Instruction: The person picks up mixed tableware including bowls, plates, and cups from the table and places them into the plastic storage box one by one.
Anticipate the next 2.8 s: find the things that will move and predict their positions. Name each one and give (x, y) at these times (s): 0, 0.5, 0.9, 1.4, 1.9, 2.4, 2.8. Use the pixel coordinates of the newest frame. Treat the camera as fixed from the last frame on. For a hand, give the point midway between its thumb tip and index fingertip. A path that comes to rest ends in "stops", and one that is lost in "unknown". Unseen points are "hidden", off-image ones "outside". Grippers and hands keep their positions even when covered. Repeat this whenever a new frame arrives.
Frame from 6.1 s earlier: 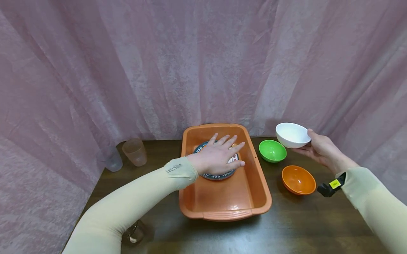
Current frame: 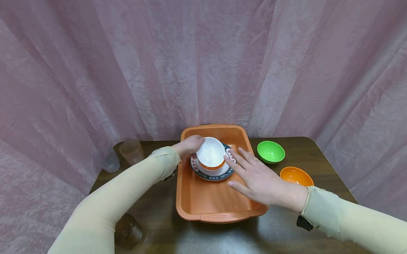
left hand: (202, 138) (203, 140) (203, 142) (203, 144) (201, 147) (202, 144) (203, 133)

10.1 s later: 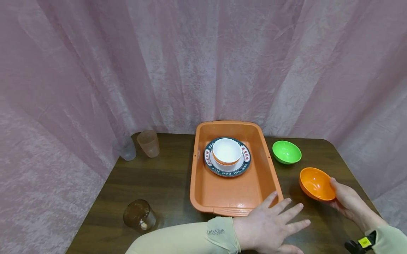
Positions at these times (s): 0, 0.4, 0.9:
orange bowl: (317, 184) (316, 181) (314, 173)
right hand: (326, 180) (325, 176) (321, 168)

